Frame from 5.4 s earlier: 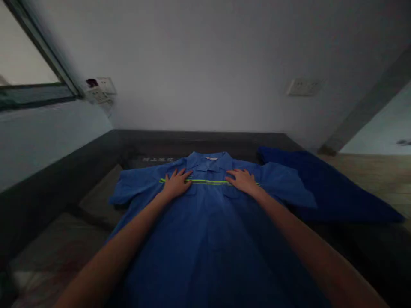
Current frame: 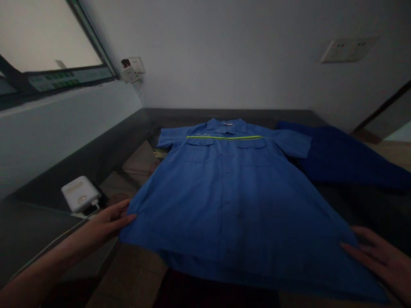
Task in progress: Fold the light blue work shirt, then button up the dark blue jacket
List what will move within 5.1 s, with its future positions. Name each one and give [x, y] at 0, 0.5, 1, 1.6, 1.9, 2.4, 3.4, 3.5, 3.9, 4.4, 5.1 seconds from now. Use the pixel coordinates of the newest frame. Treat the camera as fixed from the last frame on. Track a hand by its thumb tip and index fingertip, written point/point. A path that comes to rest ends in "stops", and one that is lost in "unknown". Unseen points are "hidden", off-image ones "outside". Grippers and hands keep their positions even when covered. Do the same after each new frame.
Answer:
left hand: [139, 215]/[147, 205] [139, 227]/[148, 209] [161, 201]/[164, 195] [220, 155]/[223, 148] [213, 156]/[220, 149] [220, 152]/[223, 151] stops
right hand: [346, 242]/[343, 231] [339, 246]/[340, 231] [330, 211]/[326, 207] [221, 153]/[224, 149] [221, 156]/[225, 150] [230, 154]/[229, 152] [230, 151]/[227, 149] [230, 150]/[226, 148] [228, 151]/[225, 150] stops

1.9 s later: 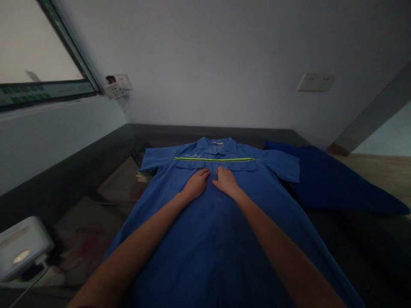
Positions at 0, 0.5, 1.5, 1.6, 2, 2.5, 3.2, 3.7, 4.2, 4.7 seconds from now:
left hand: [204, 180]/[211, 172] [211, 176]/[215, 174] [215, 178]/[213, 177] [215, 177]/[213, 177] [213, 176]/[214, 176] [213, 176]/[214, 177] [212, 177]/[213, 176] [210, 178]/[213, 170] [214, 175]/[213, 172] [214, 178]/[214, 172]
right hand: [213, 180]/[217, 173] [222, 177]/[221, 175] [222, 174]/[219, 171] [221, 173]/[218, 171] [220, 175]/[217, 172] [217, 174]/[215, 175] [219, 174]/[215, 174] [218, 175]/[214, 175] stops

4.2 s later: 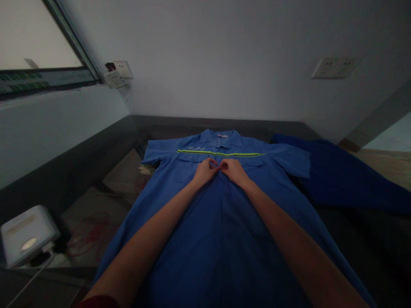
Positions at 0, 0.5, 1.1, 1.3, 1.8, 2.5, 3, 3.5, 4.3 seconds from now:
right hand: [222, 170]/[219, 169] [221, 171]/[220, 169] [220, 169]/[221, 168] [220, 170]/[221, 168] [220, 170]/[221, 168] [225, 174]/[221, 168] [226, 171]/[222, 166] [234, 167]/[232, 161] [245, 171]/[243, 163]

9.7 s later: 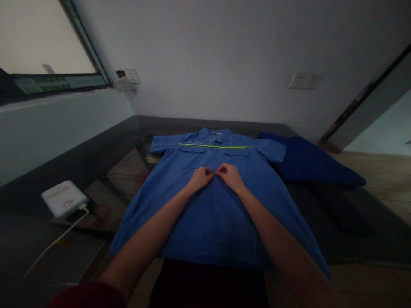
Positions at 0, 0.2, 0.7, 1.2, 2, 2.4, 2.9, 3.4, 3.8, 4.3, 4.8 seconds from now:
left hand: [213, 174]/[213, 176] [213, 176]/[213, 177] [214, 176]/[212, 178] [214, 173]/[214, 176] [214, 175]/[213, 179] [212, 175]/[211, 177] [212, 176]/[211, 178] [166, 174]/[162, 175] [147, 185]/[143, 185] [147, 185]/[146, 188] [142, 191]/[138, 190]
right hand: [216, 173]/[217, 174] [216, 174]/[217, 174] [216, 173]/[218, 173] [216, 173]/[218, 172] [218, 174]/[218, 176] [218, 174]/[218, 176] [217, 176]/[217, 177] [282, 181]/[282, 184] [281, 189]/[278, 194] [285, 194]/[281, 194] [292, 197]/[299, 208]

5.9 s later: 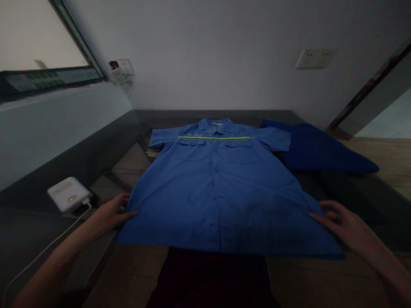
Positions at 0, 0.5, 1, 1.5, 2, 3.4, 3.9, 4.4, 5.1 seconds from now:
left hand: [137, 211]/[133, 197] [202, 200]/[204, 195] [211, 199]/[212, 196] [211, 199]/[212, 198] [213, 198]/[213, 199] [213, 197]/[214, 197] [211, 197]/[210, 193] [209, 196]/[210, 190] [212, 195]/[211, 200]
right hand: [312, 213]/[316, 207] [237, 199]/[237, 199] [222, 203]/[220, 199] [226, 199]/[222, 198] [227, 196]/[221, 192] [221, 196]/[216, 194] [219, 195]/[214, 195] [218, 194]/[214, 196] [218, 194]/[217, 199]

